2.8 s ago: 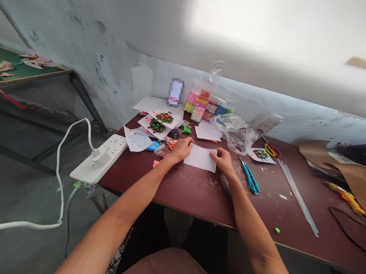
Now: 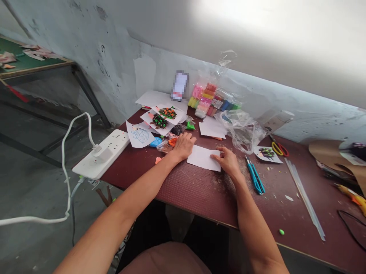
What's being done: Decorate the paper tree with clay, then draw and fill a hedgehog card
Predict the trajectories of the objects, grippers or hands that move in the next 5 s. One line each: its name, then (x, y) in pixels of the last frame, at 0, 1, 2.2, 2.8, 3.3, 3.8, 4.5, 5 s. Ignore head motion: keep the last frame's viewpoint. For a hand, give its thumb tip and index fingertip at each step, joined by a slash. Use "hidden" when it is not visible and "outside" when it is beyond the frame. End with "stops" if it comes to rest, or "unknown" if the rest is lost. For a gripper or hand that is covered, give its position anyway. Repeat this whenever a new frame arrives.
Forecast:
orange marker pen: (215, 138) (215, 138) (215, 138) (215, 138) (215, 138) (215, 138) (216, 139) (215, 149)
left hand: (192, 142)/(194, 143) (194, 152)/(196, 149) (189, 144)/(194, 144) (201, 168)/(204, 158) (201, 168)/(203, 157) (196, 158)/(200, 153) (192, 154)/(195, 150) (192, 160)/(192, 154)
right hand: (212, 155)/(215, 150) (219, 153)/(219, 153) (216, 157)/(217, 159) (219, 157)/(216, 157) (211, 170)/(211, 171) (227, 153)/(224, 154) (219, 140)/(217, 139) (218, 142)/(222, 146)

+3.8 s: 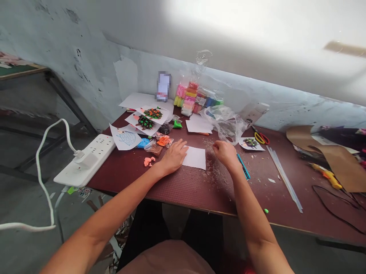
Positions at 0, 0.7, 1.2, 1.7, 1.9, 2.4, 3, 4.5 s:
orange marker pen: (202, 134) (202, 134) (200, 142) (201, 143) (200, 143) (200, 145) (202, 143) (193, 144)
left hand: (185, 153)/(188, 148) (181, 150)/(183, 146) (181, 156)/(181, 150) (187, 160)/(185, 146) (189, 159)/(187, 145) (181, 156)/(181, 149) (178, 156)/(179, 149) (181, 158)/(181, 147)
right hand: (214, 146)/(211, 147) (206, 135)/(204, 134) (203, 135)/(207, 139) (197, 136)/(203, 143) (196, 137)/(200, 143) (193, 140)/(196, 148) (193, 141)/(197, 147) (185, 142)/(188, 148)

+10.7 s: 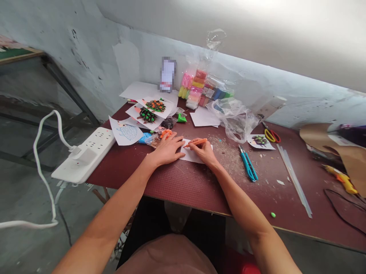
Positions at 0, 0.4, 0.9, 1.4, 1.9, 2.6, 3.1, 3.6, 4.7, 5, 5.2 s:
orange marker pen: (196, 143) (196, 143) (197, 143) (199, 143) (201, 143) (202, 143) (203, 142) (205, 142) (212, 142) (216, 144) (218, 146)
right hand: (189, 143)/(188, 145) (189, 144)/(188, 145) (191, 145)/(189, 147) (193, 144)/(192, 147) (195, 144)/(194, 146) (195, 143)/(195, 146) (196, 142)/(196, 145) (198, 142)/(197, 145) (206, 143)/(205, 146) (210, 145)/(209, 148) (212, 145)/(211, 150)

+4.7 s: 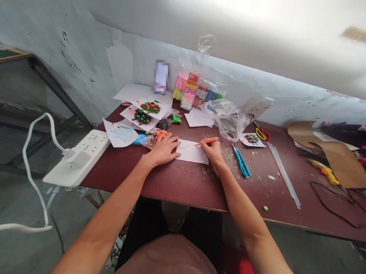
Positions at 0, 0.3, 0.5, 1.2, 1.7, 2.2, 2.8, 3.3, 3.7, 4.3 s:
orange marker pen: (206, 142) (210, 143) (213, 145) (215, 147) (215, 149) (216, 150) (213, 148) (197, 149) stops
right hand: (201, 142)/(200, 145) (205, 144)/(204, 147) (207, 144)/(206, 149) (210, 150)/(208, 152) (211, 152)/(207, 154) (211, 152)/(209, 155) (206, 149)/(206, 151) (193, 148)/(193, 151) (191, 147)/(190, 150) (190, 148)/(189, 150)

